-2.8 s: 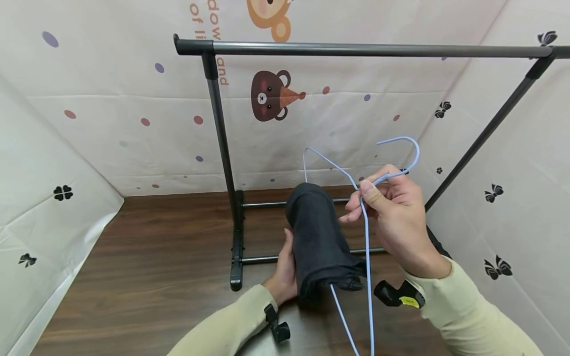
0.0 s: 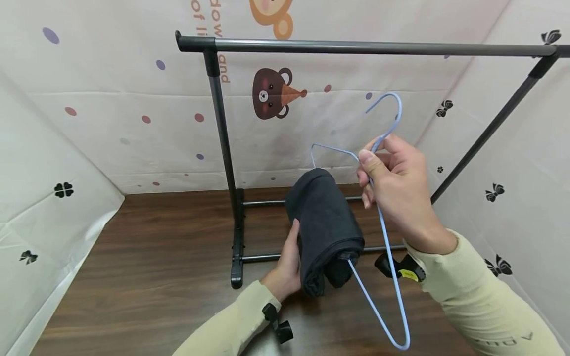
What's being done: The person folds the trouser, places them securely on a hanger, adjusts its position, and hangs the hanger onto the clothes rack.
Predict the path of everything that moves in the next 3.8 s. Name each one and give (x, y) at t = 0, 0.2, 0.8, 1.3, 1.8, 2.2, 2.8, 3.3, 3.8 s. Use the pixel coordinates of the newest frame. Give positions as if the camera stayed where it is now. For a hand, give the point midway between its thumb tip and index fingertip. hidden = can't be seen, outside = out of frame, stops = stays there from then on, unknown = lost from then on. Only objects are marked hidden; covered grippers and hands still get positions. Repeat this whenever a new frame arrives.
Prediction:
light blue wire hanger: (372, 182) (374, 180) (374, 179) (376, 169) (383, 154) (391, 136) (399, 115) (398, 111) hidden
folded black trousers: (325, 227) (327, 226) (335, 225) (337, 217) (340, 206) (346, 194) (351, 182) (352, 175) hidden
left hand: (309, 224) (310, 223) (252, 200) (221, 177) (237, 178) stops
right hand: (361, 153) (363, 149) (362, 150) (366, 138) (372, 119) (380, 99) (387, 76) (388, 70) unknown

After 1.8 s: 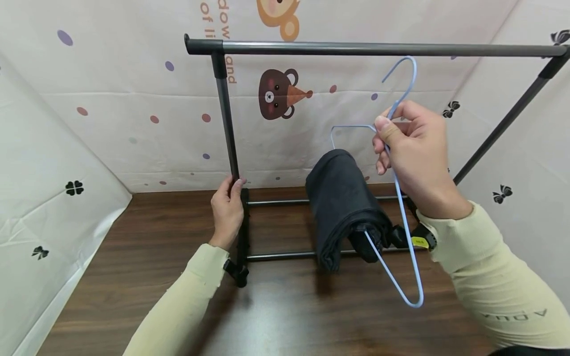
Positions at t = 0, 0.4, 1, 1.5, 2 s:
light blue wire hanger: (389, 154) (397, 136) (405, 116) (404, 111) hidden
folded black trousers: (346, 206) (351, 193) (357, 182) (358, 176) hidden
right hand: (378, 119) (386, 100) (394, 77) (395, 71) unknown

